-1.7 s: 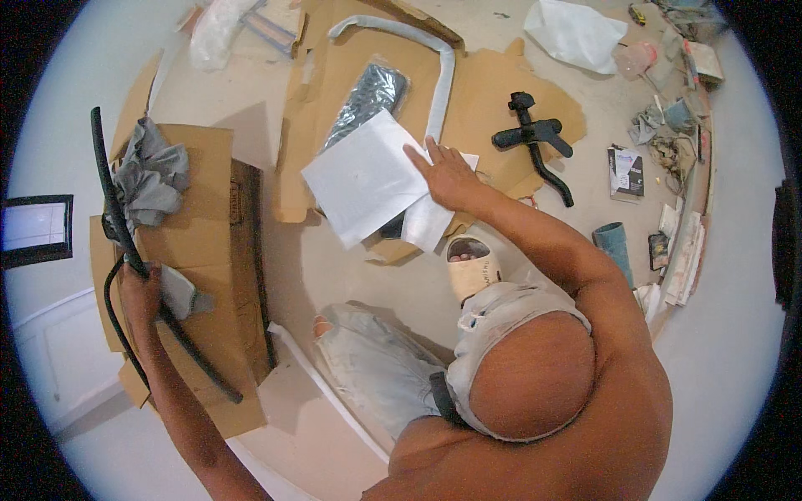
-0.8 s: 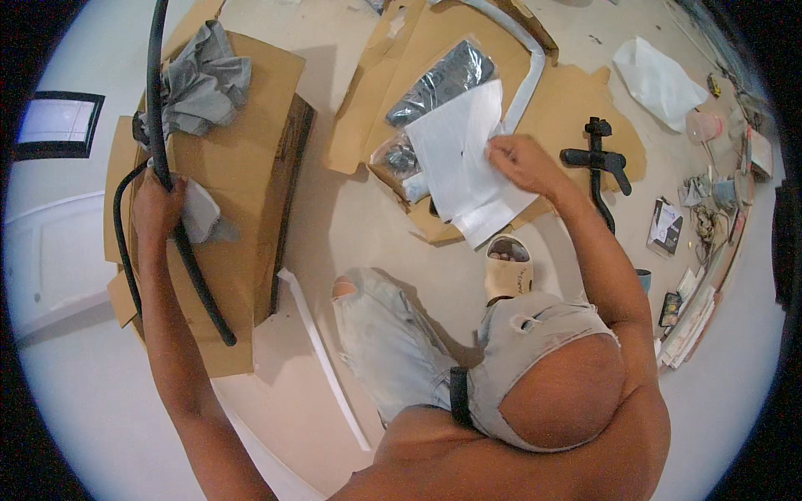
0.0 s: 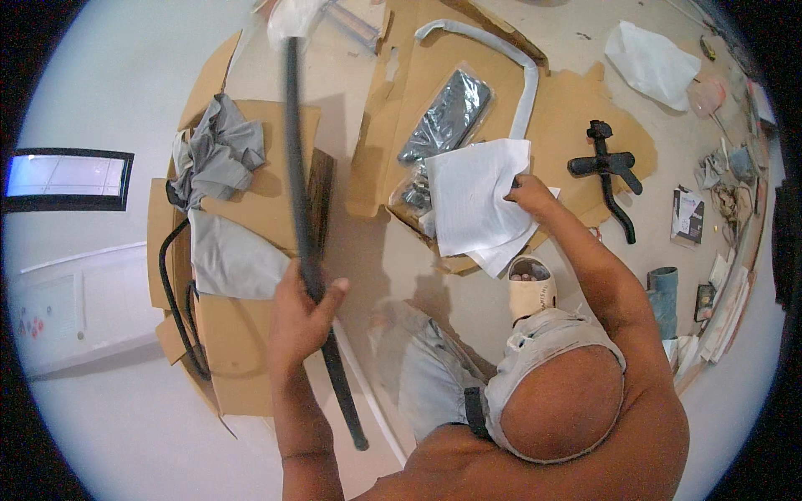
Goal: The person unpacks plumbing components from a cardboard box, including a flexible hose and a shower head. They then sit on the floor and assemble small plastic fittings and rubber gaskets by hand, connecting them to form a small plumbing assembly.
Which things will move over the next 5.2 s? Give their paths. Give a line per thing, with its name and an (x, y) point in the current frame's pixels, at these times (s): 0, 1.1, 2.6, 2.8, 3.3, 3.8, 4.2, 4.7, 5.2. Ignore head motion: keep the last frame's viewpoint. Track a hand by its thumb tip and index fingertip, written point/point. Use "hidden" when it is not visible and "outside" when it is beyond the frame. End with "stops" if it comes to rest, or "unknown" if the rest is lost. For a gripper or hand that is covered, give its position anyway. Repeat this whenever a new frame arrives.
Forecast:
long black pipe: (312, 269) (343, 276) (345, 321) (373, 326) (367, 350) (383, 337) (356, 337) (376, 294) (359, 393)
white foam sleeve: (477, 197) (486, 213) (400, 315) stops
square black shower head: hidden hidden (517, 174) (517, 183) (523, 195) stops
small clear plastic fittings bag: hidden hidden (468, 161) (468, 161) (468, 161) (477, 149) (463, 171) (498, 192) (276, 386)
white plastic washer: hidden hidden hidden hidden hidden hidden (469, 157) (502, 116) (323, 223)
left hand: (338, 284)/(320, 278) (379, 307)/(378, 305) (358, 362)/(352, 361) (371, 372)/(361, 368) (390, 383)/(380, 382) (387, 373)/(374, 370) (369, 358)/(357, 357) (375, 338)/(365, 336) unknown
right hand: (504, 198)/(505, 188) (527, 193)/(513, 181) (556, 168)/(548, 169) (551, 178)/(544, 179) (561, 193)/(571, 192) (451, 182)/(455, 179) (468, 167)/(465, 161) (514, 115)/(497, 121) (327, 221)/(350, 231)

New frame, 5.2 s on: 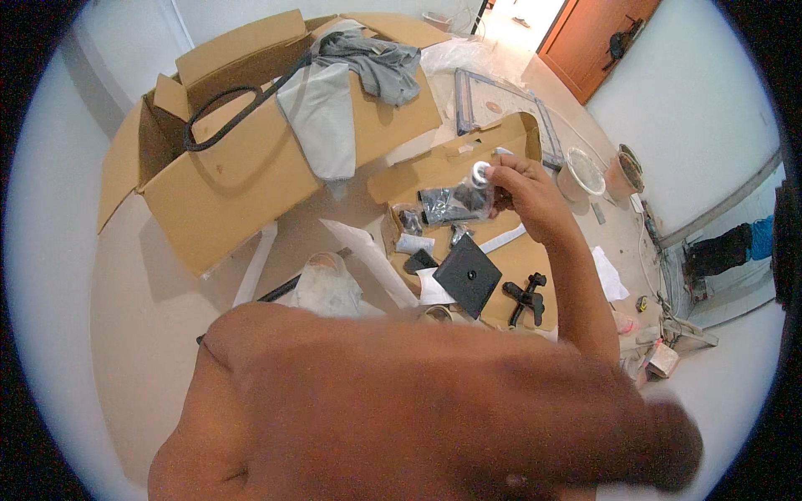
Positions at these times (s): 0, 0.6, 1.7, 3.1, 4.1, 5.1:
small clear plastic fittings bag: (474, 189) (438, 198) (425, 200) (421, 196) (421, 206) (459, 226)
white plastic washer: (481, 172) (442, 185) (437, 185) hidden hidden (439, 219)
left hand: outside/(602, 482) (436, 217)/(434, 200) (408, 197)/(421, 201) (425, 191)/(430, 194) (422, 200)/(420, 208) (436, 236)/(442, 211)
right hand: (489, 173)/(484, 186) (463, 174)/(453, 173) (466, 177)/(457, 186) (437, 210)/(443, 216) (450, 197)/(452, 202) (480, 238)/(467, 224)

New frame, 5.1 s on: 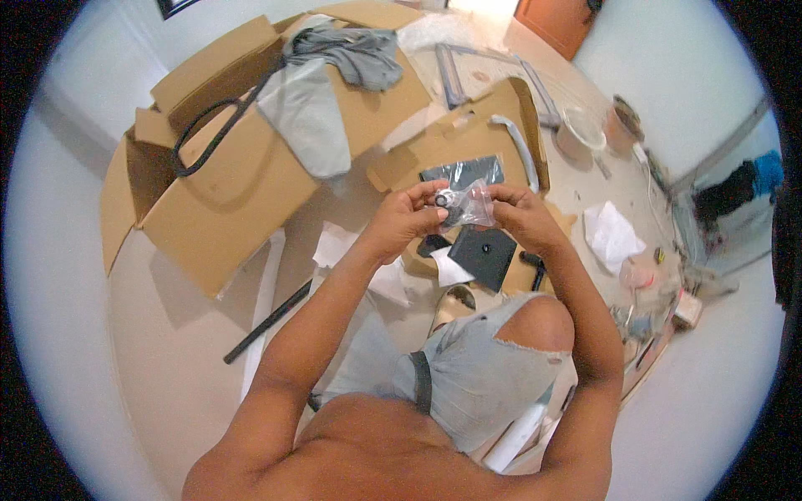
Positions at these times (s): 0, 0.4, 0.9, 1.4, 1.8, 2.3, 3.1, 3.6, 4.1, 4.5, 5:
small clear plastic fittings bag: (464, 204) (475, 246) (477, 257) (488, 291) (475, 286) (455, 294) (416, 299) (430, 304) (452, 283) stops
black collar nut: hidden hidden hidden hidden (481, 307) (488, 322) (498, 343) stops
white plastic washer: (444, 198) (458, 244) (457, 275) hidden hidden hidden hidden hidden (499, 352) (498, 356) (511, 356)
left hand: (443, 216)/(445, 190) (460, 250)/(455, 234) (464, 268)/(458, 253) (479, 288)/(481, 284) (459, 275)/(461, 275) (429, 290)/(434, 290) (393, 302)/(392, 296) (407, 311)/(413, 298) (429, 251)/(425, 242) (448, 248)/(444, 244) (447, 251)/(442, 246)
right hand: (488, 211)/(472, 199) (488, 251)/(475, 236) (485, 264)/(475, 253) (492, 299)/(484, 290) (489, 303)/(482, 296) (486, 345)/(488, 338) (510, 345)/(514, 339) (490, 288)/(492, 292) (510, 355)/(510, 354) (497, 362)/(504, 359) (510, 357)/(511, 360)

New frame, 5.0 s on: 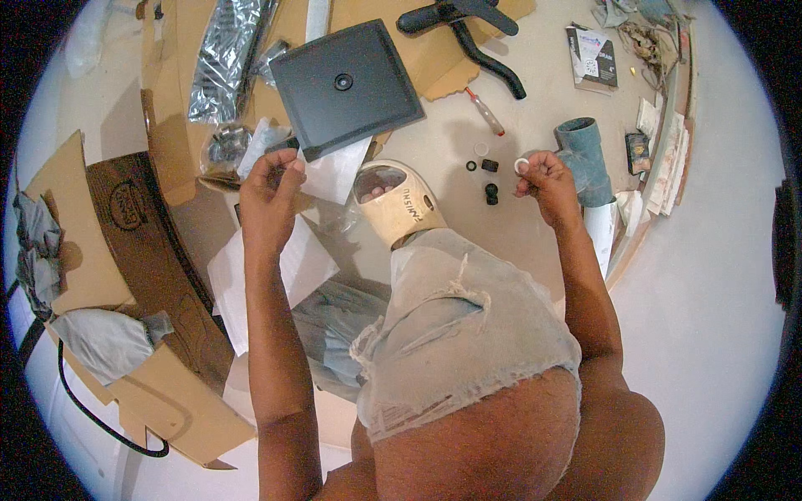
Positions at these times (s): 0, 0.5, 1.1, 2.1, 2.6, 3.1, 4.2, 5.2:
black collar nut: (490, 165) (488, 165) (439, 188) (365, 184) (393, 182) (386, 210) (395, 177) (403, 176)
black ball joint connector: (491, 194) (491, 194) (491, 194) (491, 194) (491, 194) (491, 194) (433, 184) (445, 200)
white plastic washer: (521, 165) (492, 174) (448, 188) hidden hidden hidden hidden hidden
thin translucent ring gasket: (481, 149) (481, 149) (481, 149) (491, 159) (497, 165) hidden (421, 169) (404, 176)
left hand: (299, 165)/(292, 156) (318, 172)/(313, 164) (406, 197)/(402, 175) (360, 178)/(369, 163) (384, 188)/(392, 170) (386, 208)/(392, 196) (399, 188)/(396, 160) (400, 189)/(399, 159)
right hand: (521, 164)/(526, 165) (496, 173)/(497, 163) (448, 188)/(454, 185) (489, 151)/(492, 144) (512, 160)/(498, 169) (504, 188)/(511, 187) (436, 154)/(423, 162) (423, 175)/(424, 165)

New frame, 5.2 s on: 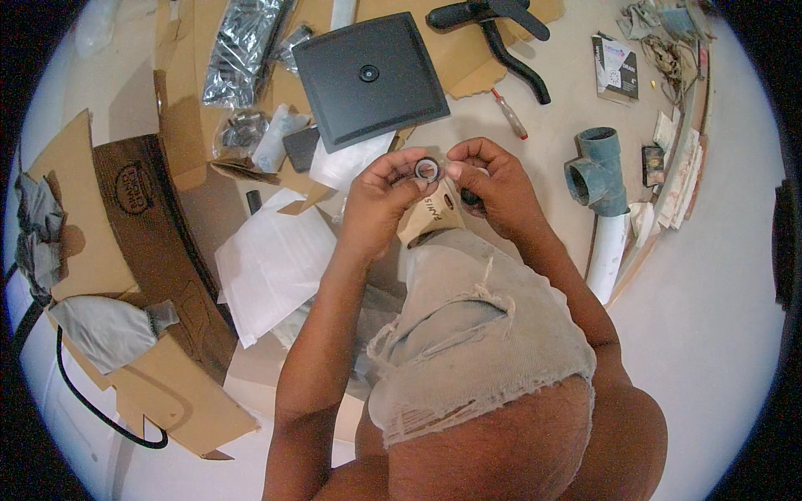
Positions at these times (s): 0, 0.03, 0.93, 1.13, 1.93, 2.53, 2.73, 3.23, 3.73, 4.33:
black collar nut: (427, 169) (425, 164) (415, 163) (414, 160) (423, 159) (403, 156) (417, 162) (423, 175) (391, 155) (395, 155)
black ball joint connector: (470, 197) (471, 190) (457, 155) (446, 159) (438, 167) (427, 162) (430, 170) (436, 184) (432, 166) (425, 152)
white plastic washer: hidden hidden (476, 175) (477, 163) (470, 173) (467, 178) (463, 180) (466, 187) (467, 177) (469, 166)
thin translucent ring gasket: (427, 169) (425, 164) (415, 163) (414, 160) (409, 159) (405, 158) (402, 158) (397, 158) (391, 157) hidden
left hand: (423, 182)/(423, 152) (423, 179)/(422, 150) (415, 175)/(410, 148) (418, 177)/(408, 148) (418, 177)/(416, 153) (387, 157)/(398, 146) (406, 167)/(404, 144) (424, 194)/(409, 139) (372, 156)/(392, 146) (380, 158)/(394, 149)
right hand: (448, 169)/(448, 159) (450, 164)/(449, 158) (467, 150)/(451, 143) (447, 171)/(446, 150) (431, 183)/(446, 155) (428, 184)/(442, 163) (424, 187)/(439, 163) (429, 200)/(442, 165) (436, 186)/(428, 156) (429, 169)/(436, 145)

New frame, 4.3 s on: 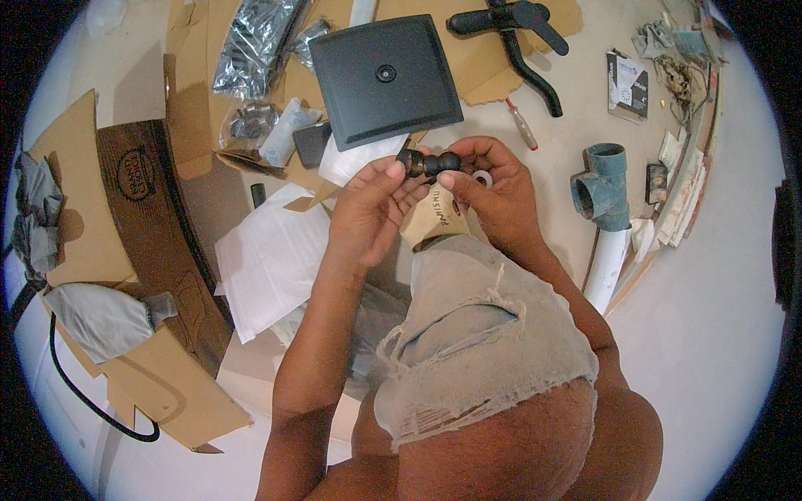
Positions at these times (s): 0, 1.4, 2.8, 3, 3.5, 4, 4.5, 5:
black collar nut: (410, 163) (391, 160) (386, 161) (398, 162) (420, 173) (414, 176) (402, 191) (378, 167)
black ball joint connector: (440, 163) (446, 147) (428, 153) (419, 154) (431, 170) (431, 175) (419, 189) (452, 147)
white plastic washer: (482, 179) (457, 180) hidden (462, 161) (466, 167) (470, 174) (466, 186) (483, 172)
left hand: (394, 165)/(408, 157) (378, 164)/(395, 144) (361, 157)/(380, 149) (382, 162)/(390, 151) (432, 190)/(414, 159) (422, 192)/(410, 159) (406, 207)/(401, 171) (352, 170)/(374, 146)
right hand: (443, 179)/(450, 156) (466, 141)/(434, 145) (437, 155)/(432, 133) (422, 165)/(429, 144) (442, 172)/(427, 164) (437, 186)/(437, 170) (425, 205)/(424, 183) (474, 142)/(452, 128)

